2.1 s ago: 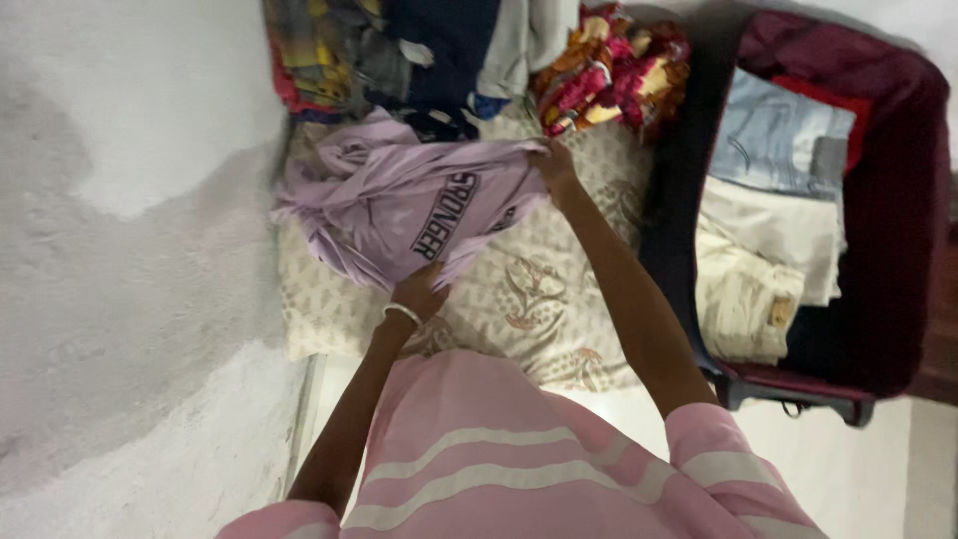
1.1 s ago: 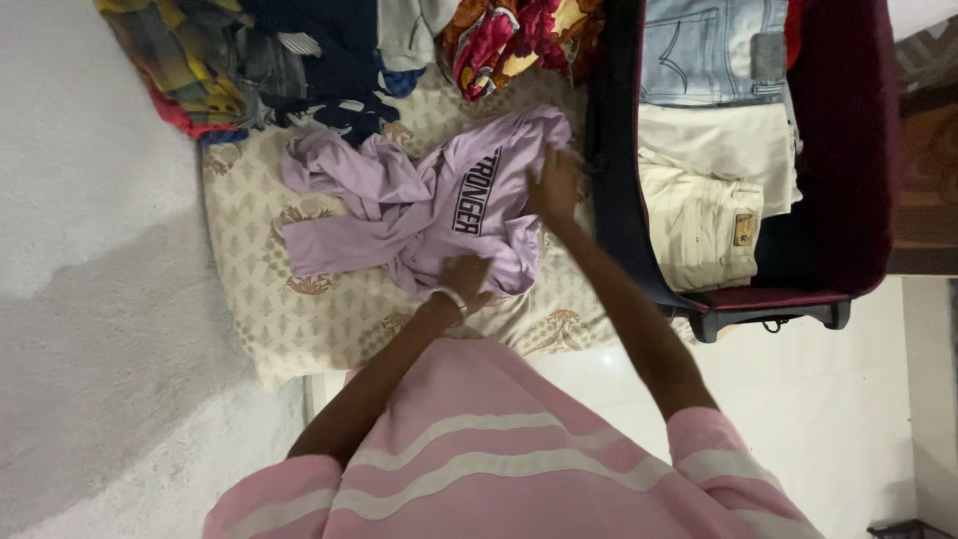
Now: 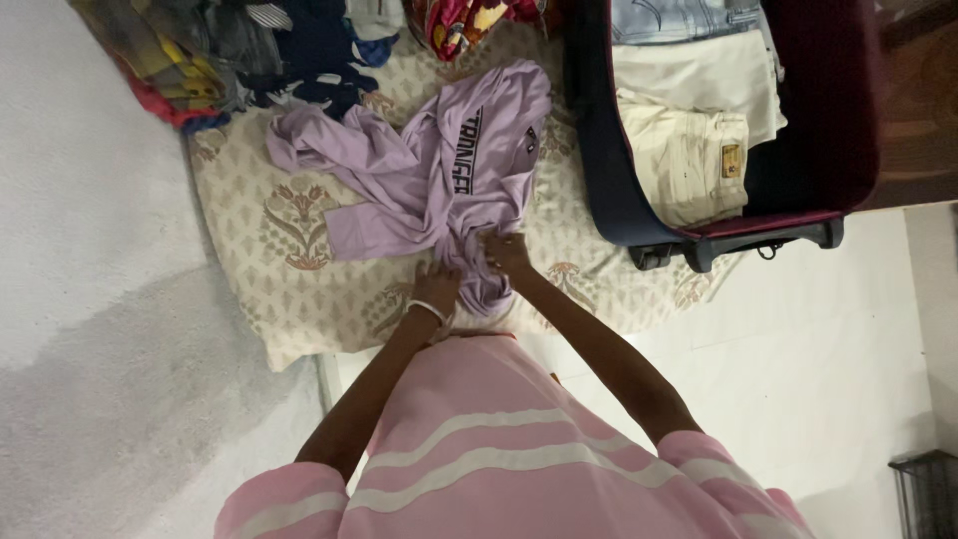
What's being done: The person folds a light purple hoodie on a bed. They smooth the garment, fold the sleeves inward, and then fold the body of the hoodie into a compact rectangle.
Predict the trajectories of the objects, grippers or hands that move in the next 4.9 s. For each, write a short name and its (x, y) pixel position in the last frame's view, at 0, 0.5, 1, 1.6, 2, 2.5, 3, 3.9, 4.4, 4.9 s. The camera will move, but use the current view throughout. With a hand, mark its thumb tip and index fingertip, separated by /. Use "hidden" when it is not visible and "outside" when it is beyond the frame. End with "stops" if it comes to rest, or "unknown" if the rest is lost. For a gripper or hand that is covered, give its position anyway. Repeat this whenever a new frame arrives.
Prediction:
light purple long-sleeved top printed STRONGER: (431, 172) (435, 183) (447, 197) (448, 186) (453, 181) (448, 196) (440, 224) (435, 196) (437, 191) (431, 186)
left hand: (459, 295)/(460, 273) (513, 322)/(505, 318) (499, 331)/(483, 327) (498, 296)/(493, 304) (485, 275)/(482, 276) (465, 292)/(455, 292) (476, 356)/(456, 358) (376, 247)/(330, 222) (337, 248)/(328, 251) (339, 245)/(329, 248)
right hand: (484, 235)/(491, 237) (486, 276)/(484, 274) (502, 301)/(481, 316) (519, 296)/(516, 294) (518, 294)/(510, 293) (536, 298)/(535, 286) (525, 330)/(531, 316) (519, 248)/(534, 247) (565, 227)/(573, 225) (433, 221)/(438, 203)

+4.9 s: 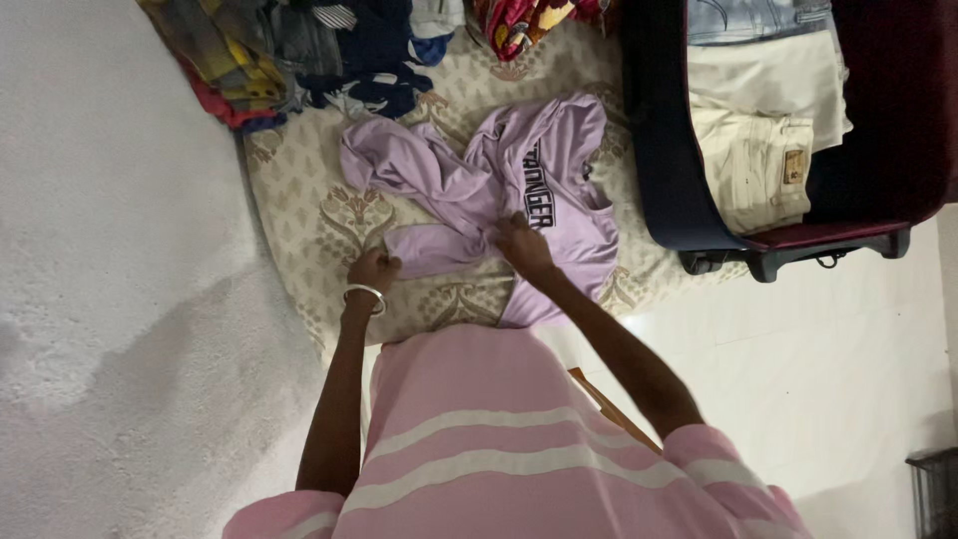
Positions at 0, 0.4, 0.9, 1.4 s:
left hand: (397, 261)/(386, 262) (399, 75)/(408, 84) (461, 134)/(453, 132) (463, 157)/(453, 160)
right hand: (494, 240)/(499, 221) (518, 56)/(521, 60) (561, 93)/(576, 65) (573, 47)/(581, 44)

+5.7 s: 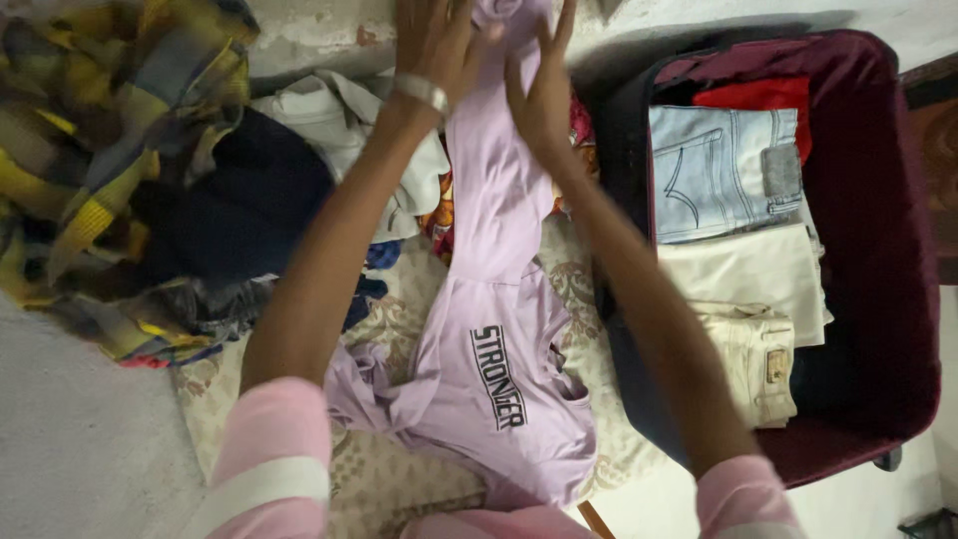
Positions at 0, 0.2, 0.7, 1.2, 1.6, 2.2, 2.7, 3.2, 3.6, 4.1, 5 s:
light purple long-sleeved top printed STRONGER: (461, 374) (458, 405) (456, 424) (399, 441) (397, 434) (394, 452) (396, 453) (394, 471) (388, 464) (388, 455) (397, 437)
left hand: (495, 25)/outside (413, 231)/(409, 209) (333, 412)/(308, 412) (216, 449)/(185, 449) (226, 462)/(206, 465) (245, 485)/(245, 463) (234, 499)/(228, 490) (185, 531)/(152, 527) outside (240, 480)/(217, 472) (230, 355)/(213, 362)
right hand: (515, 54)/(574, 9) (470, 265)/(496, 230) (405, 435)/(418, 406) (395, 486)/(394, 449) (373, 520)/(367, 498) (378, 522)/(367, 492) (385, 511)/(378, 483) outside outside (391, 529)/(374, 506) (416, 359)/(423, 362)

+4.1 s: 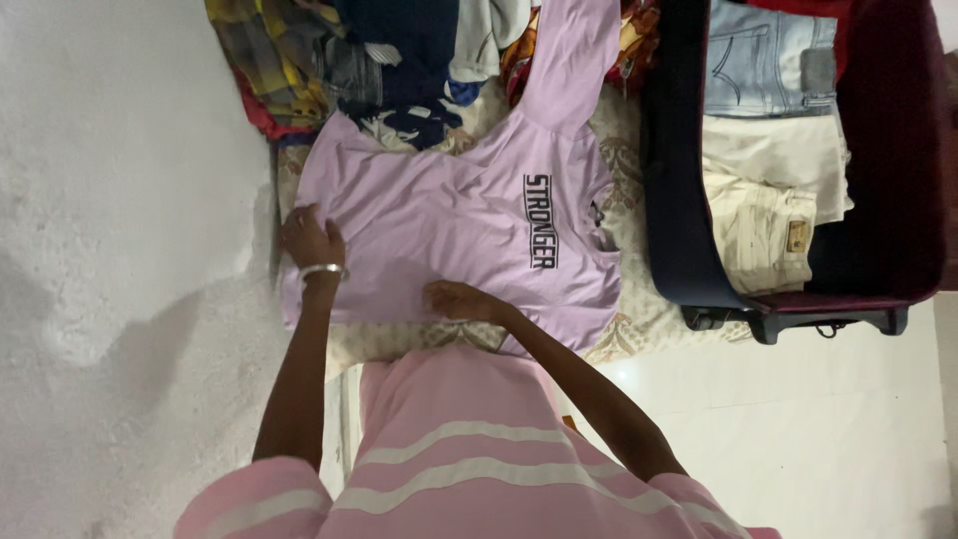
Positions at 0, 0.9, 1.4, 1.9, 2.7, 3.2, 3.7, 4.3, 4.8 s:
light purple long-sleeved top printed STRONGER: (457, 228) (458, 235) (454, 207) (458, 226) (483, 222) (492, 225) (490, 230) (491, 230) (506, 231)
left hand: (327, 224)/(313, 208) (338, 127)/(319, 137) (269, 112)/(246, 112) (310, 157)/(268, 131) (359, 281)/(318, 277) (328, 309)/(307, 319) (332, 310)/(340, 315) (482, 320)/(461, 311) (655, 333)/(642, 305)
right hand: (439, 309)/(425, 293) (488, 170)/(489, 184) (501, 132)/(506, 92) (510, 159)/(526, 123) (621, 301)/(654, 288) (643, 297)/(652, 303) (632, 309)/(646, 307) (629, 246)/(647, 223) (637, 198)/(642, 183)

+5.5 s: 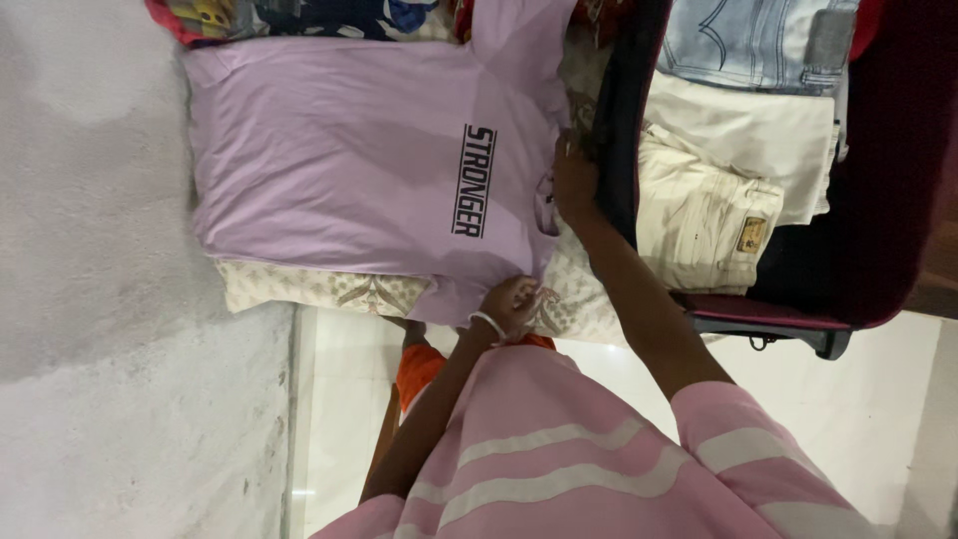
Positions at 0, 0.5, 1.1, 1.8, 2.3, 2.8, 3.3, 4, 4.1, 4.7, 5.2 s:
light purple long-sleeved top printed STRONGER: (382, 162) (375, 181) (351, 220) (373, 251) (374, 276) (366, 283) (385, 274) (388, 275) (380, 259) (351, 172) (336, 159)
left hand: (537, 295)/(535, 285) (428, 342)/(411, 323) (441, 386)/(430, 365) (439, 452)/(428, 438) (410, 523)/(405, 512) (400, 521)/(396, 516) outside (429, 473)/(438, 449) (433, 434)/(439, 414) (433, 278)/(425, 263) (392, 340)/(383, 333)
right hand: (562, 161)/(569, 138) (526, 273)/(534, 277) (493, 362)/(495, 373) (463, 433)/(469, 419) (422, 512)/(427, 486) (404, 522)/(412, 494) outside (477, 483)/(461, 463) (474, 463)/(467, 438) (491, 308)/(509, 296) (419, 357)/(433, 350)

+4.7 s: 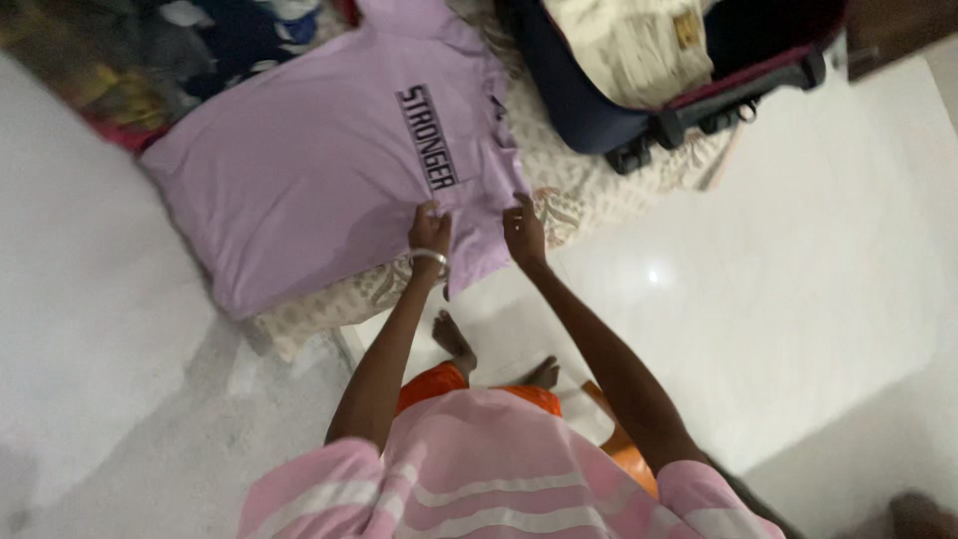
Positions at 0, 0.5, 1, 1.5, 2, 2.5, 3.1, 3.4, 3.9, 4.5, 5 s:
light purple long-sleeved top printed STRONGER: (347, 157) (330, 158) (321, 170) (326, 181) (344, 174) (348, 167) (339, 157) (324, 136) (300, 126) (302, 146) (306, 160)
left hand: (451, 211)/(438, 205) (446, 280)/(436, 279) (445, 305)/(433, 296) (441, 339)/(439, 345) (446, 347)/(432, 331) (474, 361)/(470, 340) (467, 306)/(467, 292) (439, 252)/(435, 242) (382, 132)/(381, 132) (415, 234)/(400, 228) (417, 244)/(403, 241)
right hand: (507, 212)/(517, 195) (474, 285)/(481, 275) (488, 293)/(501, 280) (468, 316)/(468, 309) (498, 334)/(498, 334) (525, 355)/(528, 348) (532, 311)/(538, 296) (512, 246)/(515, 235) (455, 114)/(464, 106) (458, 209)/(475, 159) (477, 237)/(478, 200)

